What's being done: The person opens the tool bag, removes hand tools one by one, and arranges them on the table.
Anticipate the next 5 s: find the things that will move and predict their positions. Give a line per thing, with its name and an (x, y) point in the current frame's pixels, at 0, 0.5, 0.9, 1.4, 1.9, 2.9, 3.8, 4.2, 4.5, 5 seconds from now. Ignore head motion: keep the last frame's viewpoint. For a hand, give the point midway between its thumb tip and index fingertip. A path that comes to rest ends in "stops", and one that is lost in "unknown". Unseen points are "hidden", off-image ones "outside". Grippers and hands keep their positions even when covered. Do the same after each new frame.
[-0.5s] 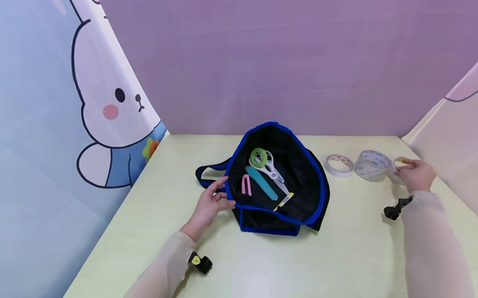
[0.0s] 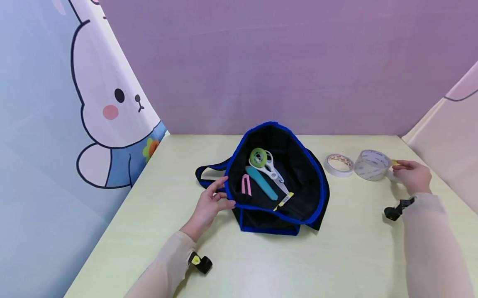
green tape roll: (258, 157) (258, 157) (258, 157) (258, 157) (258, 157) (259, 157) (258, 156) (259, 153) (265, 149) (280, 150)

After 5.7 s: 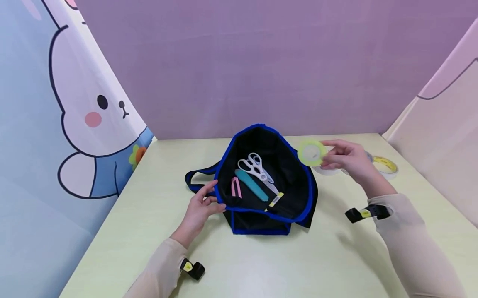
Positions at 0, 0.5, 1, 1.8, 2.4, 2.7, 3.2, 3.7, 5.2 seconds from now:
green tape roll: (312, 152) (332, 163) (333, 183) (332, 188) stops
right hand: (319, 151) (343, 163) (343, 180) (340, 187) (342, 179) (339, 168) (314, 155) (278, 156) (251, 184)

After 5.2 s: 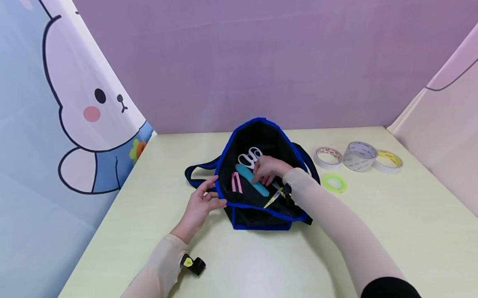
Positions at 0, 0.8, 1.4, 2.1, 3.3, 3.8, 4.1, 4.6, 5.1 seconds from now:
teal utility knife: (252, 180) (255, 177) (255, 176) (249, 167) (278, 162) (306, 165) (322, 166) (349, 177) (360, 186)
right hand: (251, 180) (254, 175) (253, 172) (247, 166) (276, 158) (304, 159) (319, 162) (347, 172) (357, 181)

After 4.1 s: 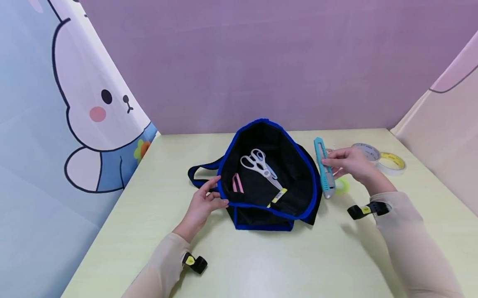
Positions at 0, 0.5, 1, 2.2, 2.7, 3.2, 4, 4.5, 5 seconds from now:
teal utility knife: (324, 167) (352, 179) (363, 188) (362, 193) stops
pink utility knife: (239, 190) (239, 190) (239, 190) (239, 190) (239, 190) (239, 190) (239, 190) (238, 190) (252, 189)
right hand: (321, 163) (349, 174) (360, 183) (357, 174) (325, 153) (275, 145) (238, 181) (239, 188) (247, 183)

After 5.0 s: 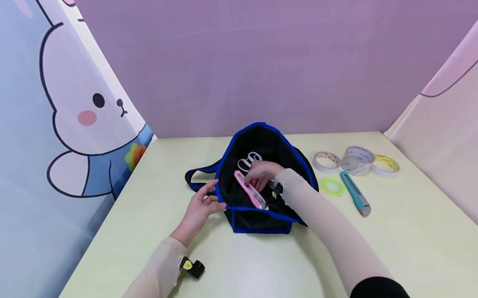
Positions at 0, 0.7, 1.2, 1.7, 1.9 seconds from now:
pink utility knife: (250, 190) (257, 182) (261, 172) (275, 167) hidden
right hand: (246, 185) (253, 174) (258, 163) (272, 157) unknown

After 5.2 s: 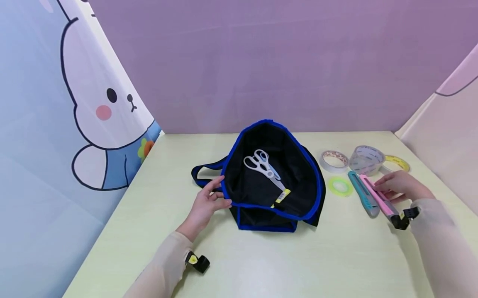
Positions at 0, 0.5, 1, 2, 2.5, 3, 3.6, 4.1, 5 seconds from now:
white-handled scissors: (270, 173) (270, 173) (270, 173) (270, 173) (270, 173) (266, 176) (265, 176) (266, 176) (265, 156)
right hand: (375, 189) (378, 179) (354, 163) (280, 148) (268, 164) (266, 176) (267, 180) (268, 178) (276, 144)

